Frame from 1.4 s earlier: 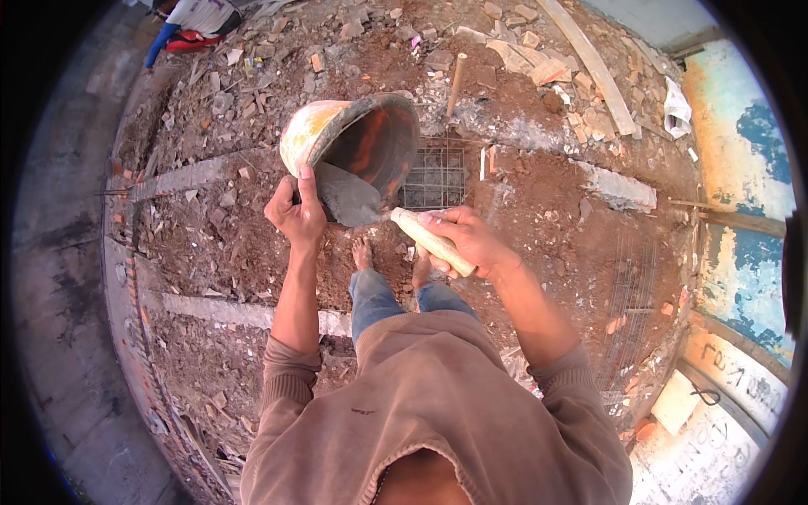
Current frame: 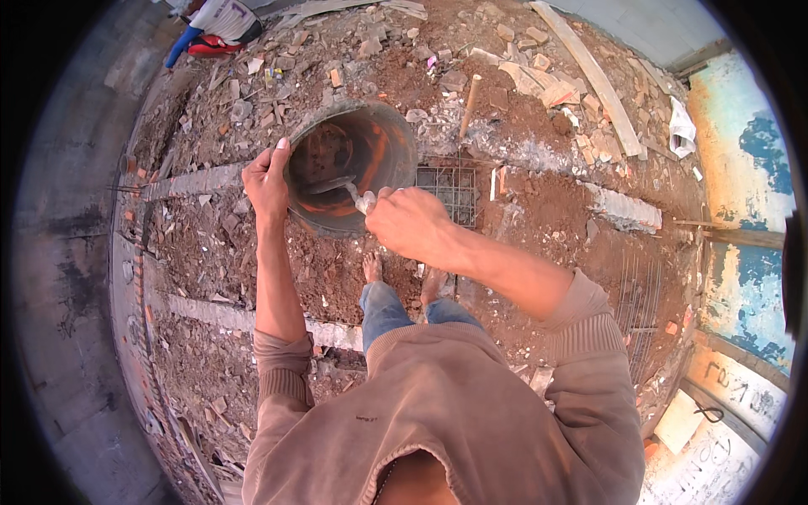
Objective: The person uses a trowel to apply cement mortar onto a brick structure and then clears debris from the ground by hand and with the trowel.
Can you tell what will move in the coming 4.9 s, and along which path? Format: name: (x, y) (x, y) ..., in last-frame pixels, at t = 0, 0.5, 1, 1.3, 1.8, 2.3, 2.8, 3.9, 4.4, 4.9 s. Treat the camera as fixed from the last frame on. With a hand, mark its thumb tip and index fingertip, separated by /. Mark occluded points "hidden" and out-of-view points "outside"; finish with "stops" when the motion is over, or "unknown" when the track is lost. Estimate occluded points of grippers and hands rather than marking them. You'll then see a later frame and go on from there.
orange-white mortar bucket: (350, 168) (360, 177) (395, 136) (383, 138) (335, 156) (290, 267) (316, 267) (312, 228) (285, 234) (300, 216)
trowel with pale wooden handle: (350, 189) (368, 157) (419, 195) (408, 199) (401, 179) (507, 202) (320, 265) (296, 232) hidden hidden
left hand: (287, 145)/(285, 173) (299, 134)/(290, 164) (361, 118)/(343, 144) (388, 150)/(363, 170) (252, 176)/(264, 199) (244, 281)/(260, 300) (278, 281)/(285, 298) (292, 271)/(294, 272) (261, 303)/(267, 303) (213, 325)/(222, 323)
right hand: (392, 220)/(396, 215) (416, 195)/(415, 182) (430, 203)/(437, 198) (408, 202)/(417, 205) (452, 199)/(419, 208) (497, 218)/(497, 228) (336, 270)/(346, 261) (300, 224)/(306, 215) (240, 262)/(241, 252) (231, 239)/(236, 227)

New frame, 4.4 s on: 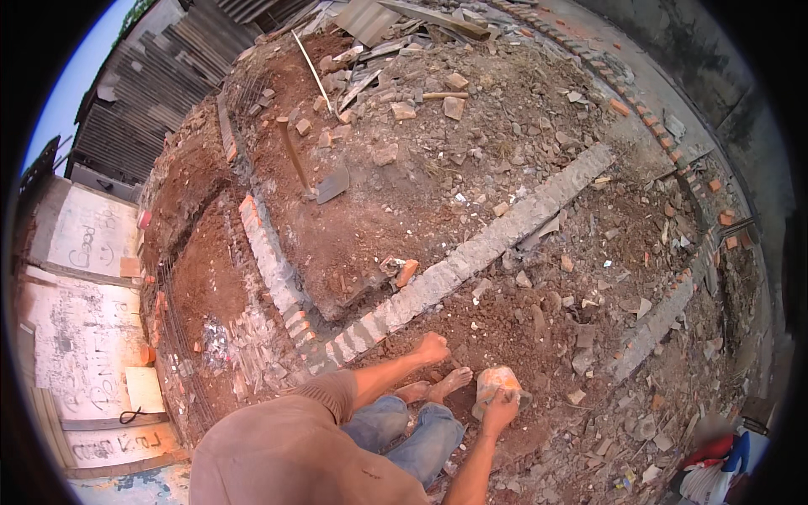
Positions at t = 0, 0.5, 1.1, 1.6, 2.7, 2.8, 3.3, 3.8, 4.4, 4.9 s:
orange-white mortar bucket: (496, 391) (499, 412) stops
left hand: (448, 350)/(443, 354) (472, 309)/(464, 316) (359, 262)/(352, 262) (474, 88)/(470, 89) (594, 51)/(592, 53) (627, 43)/(626, 43) (722, 94)/(721, 103) (725, 77)/(725, 76) (758, 148)/(757, 147) (770, 216)/(768, 214)
right hand: (499, 387)/(510, 387) (535, 387)/(538, 399) (569, 331)/(563, 342) (586, 283)/(581, 290) (690, 145)/(691, 154) (694, 157)/(694, 166) (729, 76)/(725, 80) (745, 175)/(745, 180) (750, 197)/(747, 200) (771, 231)/(768, 231)

